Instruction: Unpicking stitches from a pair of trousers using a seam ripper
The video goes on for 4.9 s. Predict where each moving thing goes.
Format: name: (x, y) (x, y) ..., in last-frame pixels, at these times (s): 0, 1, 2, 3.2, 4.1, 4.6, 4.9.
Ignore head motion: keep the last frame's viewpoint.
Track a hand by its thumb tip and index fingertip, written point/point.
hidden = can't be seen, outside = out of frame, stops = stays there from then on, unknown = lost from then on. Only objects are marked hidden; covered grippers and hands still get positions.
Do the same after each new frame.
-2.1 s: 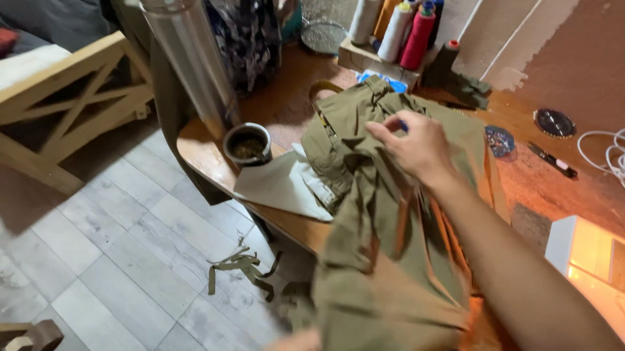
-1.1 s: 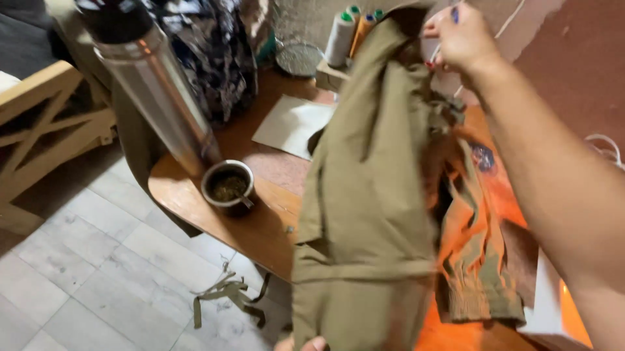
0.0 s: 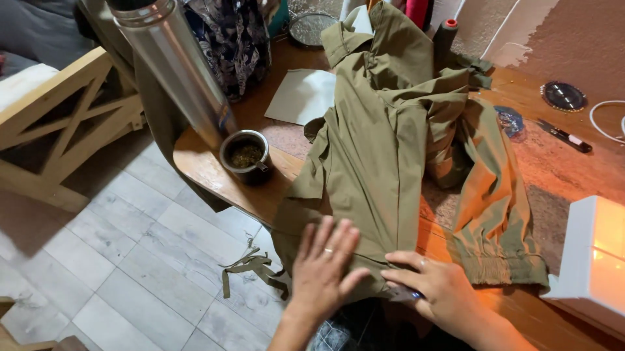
olive green trousers: (386, 161) (381, 172) (415, 186) (405, 175) stops
blue-handled thread snips (seam ripper): (410, 293) (442, 266) (524, 325) (398, 301) stops
right hand: (406, 292)/(384, 275) (414, 262)/(427, 258) (484, 322)/(502, 317) (378, 291)/(398, 306) stops

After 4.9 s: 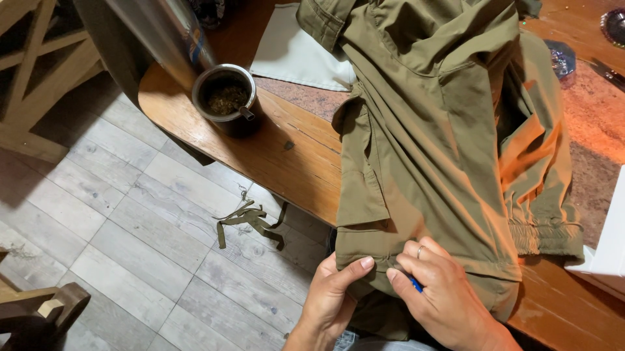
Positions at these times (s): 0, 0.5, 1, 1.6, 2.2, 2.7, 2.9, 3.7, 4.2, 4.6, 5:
blue-handled thread snips (seam ripper): (412, 281) (413, 281) (416, 282) (431, 270) (441, 241) (435, 265) (436, 264) (431, 264) (435, 263) (415, 242) (442, 252)
left hand: (371, 262)/(374, 248) (372, 262)/(376, 247) (370, 261)/(374, 247) (365, 257)/(365, 242) (364, 260)/(341, 239) (375, 250)/(370, 250) (379, 253)/(373, 252) (354, 244)/(334, 237) (364, 266)/(364, 250) (368, 261)/(367, 249) (368, 263)/(367, 242)
right hand: (390, 270)/(413, 288) (391, 269)/(416, 289) (391, 270)/(413, 287) (417, 248)/(405, 251) (413, 237)/(421, 221) (403, 253)/(408, 256) (404, 252)/(408, 256) (397, 255)/(406, 256) (401, 258)/(408, 256) (398, 250)/(403, 225) (422, 252)/(419, 235)

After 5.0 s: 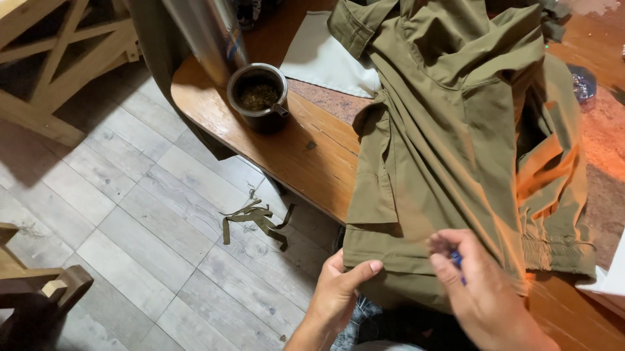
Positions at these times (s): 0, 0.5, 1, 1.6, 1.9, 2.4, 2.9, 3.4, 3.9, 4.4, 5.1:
blue-handled thread snips (seam ripper): (454, 259) (433, 271) (413, 282) (412, 283) (412, 282) (420, 282) (413, 283) (414, 283) (420, 282) (415, 284) (429, 294)
left hand: (380, 265)/(379, 246) (383, 268)/(381, 253) (383, 266)/(386, 253) stops
right hand: (434, 258)/(432, 242) (402, 268)/(403, 295) (394, 271)/(412, 292) (393, 273)/(414, 295) (393, 272)/(411, 292) (398, 269)/(414, 292) (394, 272)/(414, 292) (394, 272)/(414, 292) (400, 266)/(413, 290) (395, 271)/(416, 294) (422, 262)/(416, 283)

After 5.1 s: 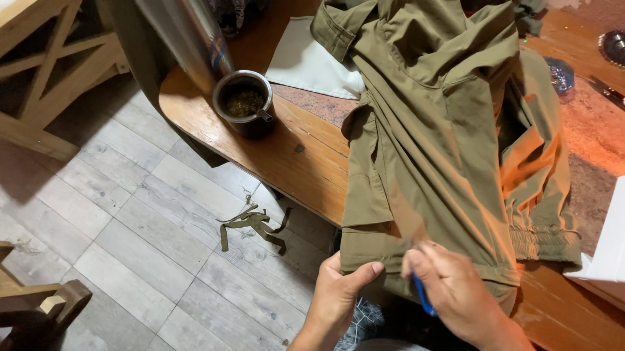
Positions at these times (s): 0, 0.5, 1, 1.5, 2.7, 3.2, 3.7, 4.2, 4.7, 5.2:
olive green trousers: (441, 142) (439, 141) (438, 141) (439, 142) (434, 148) (432, 149) (425, 146) (425, 152) (423, 151) (434, 151)
blue-handled thread snips (seam ripper): (420, 288) (392, 249) (389, 257) (399, 326) (414, 305) (528, 285) (512, 286) (514, 289) (520, 292) (534, 295)
left hand: (380, 266)/(379, 249) (386, 266)/(382, 251) (384, 265)/(380, 253) (373, 261)/(371, 246) (341, 245)/(357, 237) (358, 285)/(359, 262) (318, 289)/(327, 275) (338, 266)/(337, 243) (318, 246)/(312, 239) (459, 312)/(458, 289)
right hand: (411, 257)/(408, 278) (387, 263)/(405, 250) (388, 264)/(410, 257) (393, 335)/(414, 319) (404, 299)/(409, 290) (483, 284)/(507, 279) (474, 280)/(478, 279) (475, 289)/(474, 258) (475, 287)/(492, 261) (511, 286)/(510, 272)

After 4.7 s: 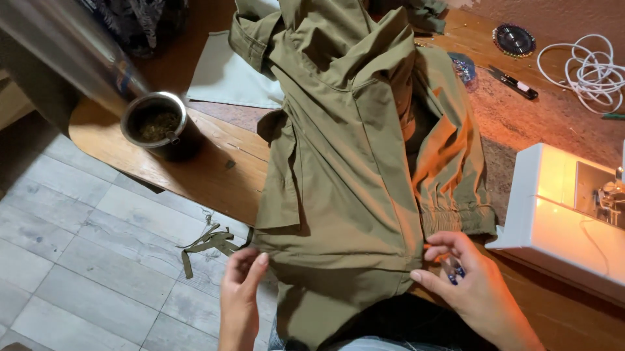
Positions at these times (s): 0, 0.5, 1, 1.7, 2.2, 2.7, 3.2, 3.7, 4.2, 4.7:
blue-handled thread snips (seam ripper): (453, 270) (465, 271) (438, 285) (430, 280) (425, 278) (424, 283) (425, 283) (420, 283) (408, 268) (402, 262)
left hand: (265, 258)/(260, 252) (395, 302)/(392, 279) (410, 290)/(407, 265) (405, 278)/(406, 265) (405, 281)/(408, 262) (407, 277)/(407, 264) (405, 261)/(398, 242) (401, 262)/(398, 258) stops
right hand: (416, 273)/(428, 245) (445, 266)/(444, 253) (423, 284)/(425, 285) (419, 282)/(420, 279) (415, 278)/(423, 281) (413, 280)/(416, 277) (415, 283)/(415, 273) (409, 281)/(410, 272) (417, 264)/(414, 298) (412, 265)/(416, 295)

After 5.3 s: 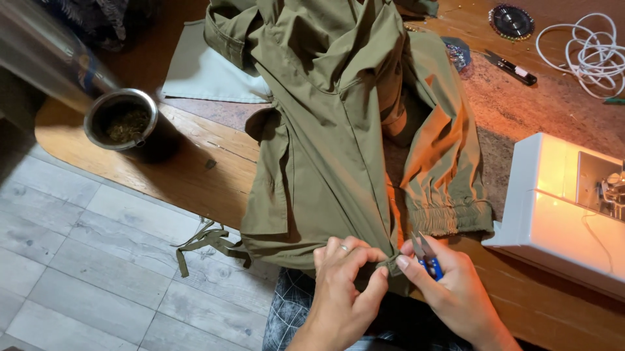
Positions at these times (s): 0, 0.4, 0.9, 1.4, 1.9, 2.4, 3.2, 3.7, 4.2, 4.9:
blue-handled thread snips (seam ripper): (429, 259) (431, 264) (429, 264) (452, 269) (418, 291) (415, 291) stops
left hand: (385, 270)/(386, 266) (368, 268)/(384, 266) (371, 266)/(383, 265) (382, 273)/(381, 265) (375, 278)/(383, 262) (371, 279)/(383, 263) (376, 277)/(383, 262) stops
right hand: (401, 262)/(402, 262) (403, 262)/(408, 270) (402, 263)/(406, 271) (429, 266)/(430, 260) (397, 284)/(402, 290) (396, 283)/(400, 288) (394, 283)/(401, 290) stops

